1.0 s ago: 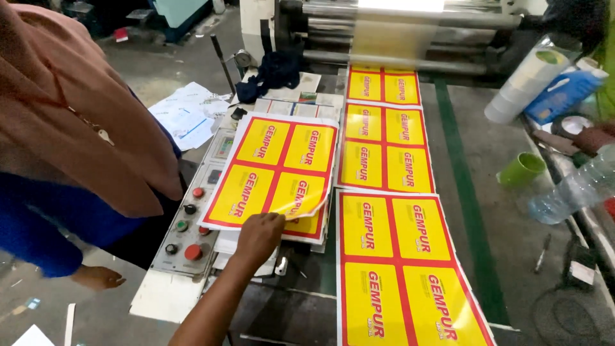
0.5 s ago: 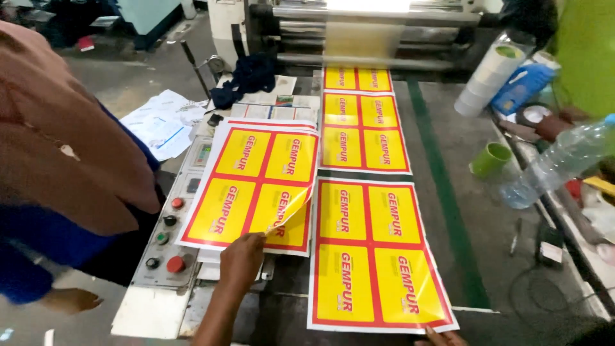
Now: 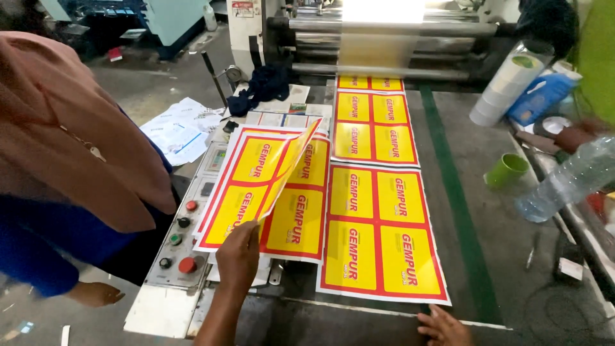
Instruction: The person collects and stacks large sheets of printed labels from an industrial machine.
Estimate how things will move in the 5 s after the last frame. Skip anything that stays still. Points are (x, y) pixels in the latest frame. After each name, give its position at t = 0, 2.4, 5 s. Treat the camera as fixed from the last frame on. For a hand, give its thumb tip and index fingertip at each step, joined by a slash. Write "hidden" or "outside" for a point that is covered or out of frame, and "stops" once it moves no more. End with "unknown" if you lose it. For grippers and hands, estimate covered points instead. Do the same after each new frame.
yellow and red label sheet: (267, 185) (379, 242) (365, 134)
yellow and red label sheet: (296, 207) (259, 201) hidden
yellow and red label sheet: hidden (279, 135) (270, 178)
left hand: (257, 227)/(254, 221) (267, 240)/(264, 234) (269, 229)/(268, 226)
right hand: (435, 309)/(433, 309) (438, 328)/(438, 318) unknown

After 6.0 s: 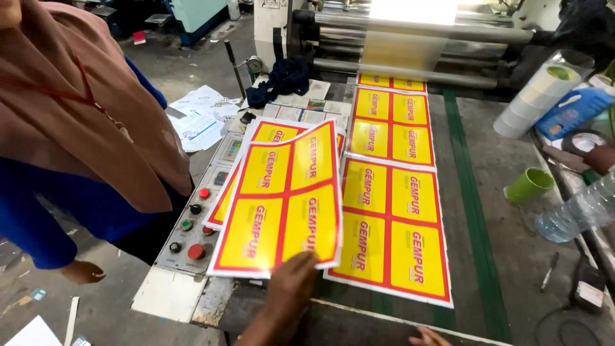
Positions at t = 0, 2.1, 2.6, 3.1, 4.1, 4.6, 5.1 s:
yellow and red label sheet: (286, 195) hidden (390, 239) (388, 151) stops
yellow and red label sheet: (272, 135) (288, 179) (290, 189) (298, 209) hidden hidden hidden
yellow and red label sheet: hidden hidden (281, 132) (281, 132) (281, 132) (282, 174) (288, 181)
left hand: (315, 270)/(316, 259) (286, 230)/(282, 227) (282, 234)/(278, 230) (335, 290)/(334, 280) (286, 253)/(284, 239) (280, 231)/(277, 229) (278, 235)/(275, 230)

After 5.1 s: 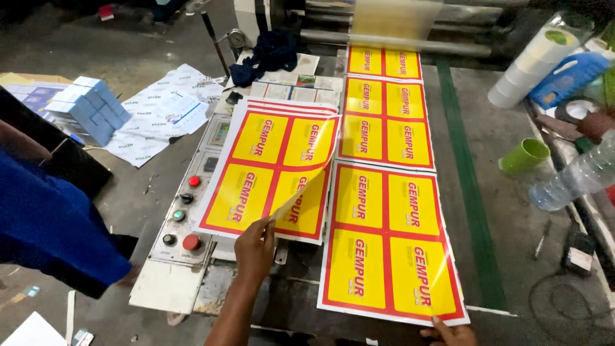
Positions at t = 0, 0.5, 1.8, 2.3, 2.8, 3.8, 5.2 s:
yellow and red label sheet: (279, 167) (267, 179) hidden hidden hidden (402, 124) (402, 124)
yellow and red label sheet: hidden (251, 113) (251, 113) (271, 168) (279, 179) (312, 211) hidden
yellow and red label sheet: hidden hidden hidden hidden (282, 113) (282, 113) (272, 171)
left hand: (272, 223)/(269, 219) (292, 242)/(292, 233) (284, 246)/(277, 222) (266, 224)/(264, 216) (275, 233)/(273, 226) (356, 306)/(354, 287) (269, 229)/(267, 222)

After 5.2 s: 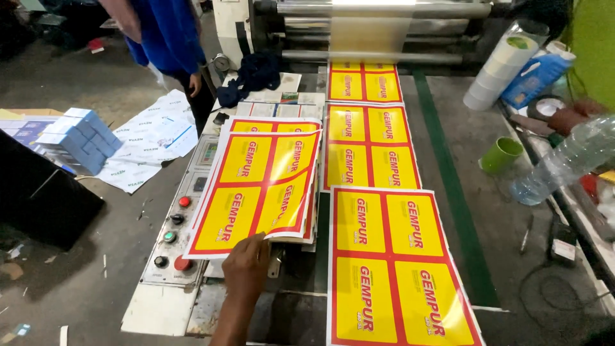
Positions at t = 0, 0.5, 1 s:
yellow and red label sheet: (264, 185) (268, 189) (268, 200)
left hand: (265, 240)/(262, 234) (263, 237)/(260, 233) (272, 251)/(268, 245)

